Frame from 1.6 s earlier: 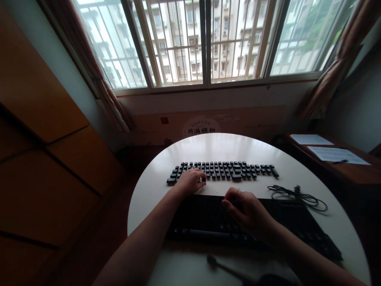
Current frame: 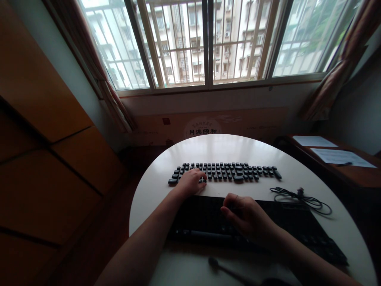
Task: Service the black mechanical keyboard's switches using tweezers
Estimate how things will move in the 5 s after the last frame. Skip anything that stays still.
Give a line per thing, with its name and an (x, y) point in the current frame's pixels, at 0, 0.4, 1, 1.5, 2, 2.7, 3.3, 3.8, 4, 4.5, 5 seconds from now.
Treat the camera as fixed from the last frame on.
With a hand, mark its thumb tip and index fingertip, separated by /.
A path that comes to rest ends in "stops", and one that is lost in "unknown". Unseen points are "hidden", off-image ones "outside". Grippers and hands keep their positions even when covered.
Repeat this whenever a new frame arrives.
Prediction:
metal tweezers-style keycap puller: (233, 207) (232, 210) (230, 213) (229, 215) (229, 216) (229, 218) (229, 221) stops
right hand: (223, 210)/(227, 215) (221, 213)/(225, 216) (220, 217)/(224, 220) (219, 220)/(224, 223) (219, 221)/(224, 224) (219, 223)/(224, 225) (219, 226)/(222, 227) stops

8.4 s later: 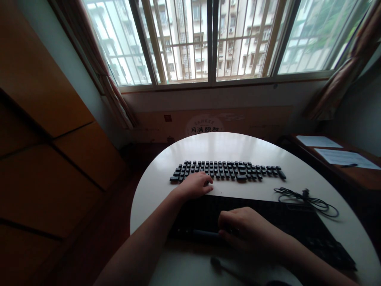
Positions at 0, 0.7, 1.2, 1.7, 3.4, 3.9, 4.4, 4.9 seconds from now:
metal tweezers-style keycap puller: (231, 229) (231, 229) (231, 226) (232, 225) (242, 212) (244, 205) (213, 169) (203, 180)
right hand: (224, 235)/(227, 236) (224, 234)/(228, 236) (224, 232)/(226, 233) (224, 231)/(225, 232) (231, 209)/(231, 219) (239, 201)/(230, 209) (206, 167)/(202, 171) (200, 181)/(199, 181)

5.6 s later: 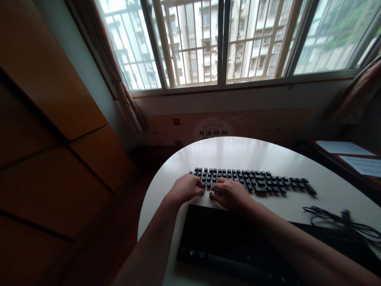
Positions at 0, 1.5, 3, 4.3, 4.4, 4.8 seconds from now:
small black keycap: (211, 196) (211, 196) (206, 195) (211, 185) stops
left hand: (202, 192)/(203, 191) (204, 194)/(206, 192) (203, 198)/(208, 193) (212, 185)/(208, 192) stops
right hand: (214, 196)/(212, 192) (213, 197)/(212, 195) (213, 197)/(212, 195) (214, 189)/(212, 187) stops

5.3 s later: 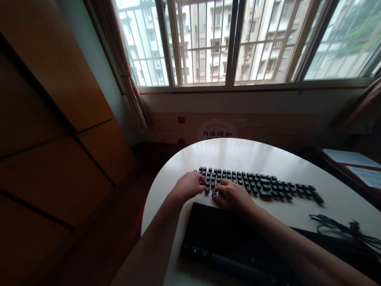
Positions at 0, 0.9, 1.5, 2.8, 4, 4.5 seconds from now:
metal tweezers-style keycap puller: (218, 194) (218, 192) (228, 183) (223, 192) (224, 197) (223, 198)
right hand: (216, 197)/(214, 193) (218, 194)/(214, 195) (224, 183)/(219, 182) (221, 194)/(219, 192) (224, 203)/(219, 200) (222, 202)/(218, 201)

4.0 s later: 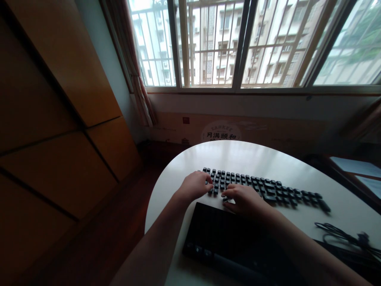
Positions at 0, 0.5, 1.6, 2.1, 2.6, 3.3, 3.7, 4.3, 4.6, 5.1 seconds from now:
metal tweezers-style keycap puller: (228, 199) (227, 199) (226, 192) (232, 188) (233, 194) (232, 189) (230, 189) (236, 186) stops
small black keycap: (227, 194) (227, 194) (227, 194) (227, 194) (228, 193) (226, 187) (224, 185) stops
left hand: (212, 187)/(212, 187) (213, 186)/(213, 187) (213, 187)/(213, 187) (214, 188)/(216, 188) (213, 189)/(216, 188) (219, 187)/(219, 189) (226, 188)/(223, 193) (225, 183)/(223, 190) stops
right hand: (227, 204)/(223, 201) (225, 203)/(221, 201) (224, 195)/(222, 193) (233, 190)/(228, 187) (231, 197)/(228, 193) (227, 192)/(225, 187) (226, 192)/(223, 187) (226, 186)/(223, 178) (226, 187)/(222, 180) (224, 188)/(223, 183)

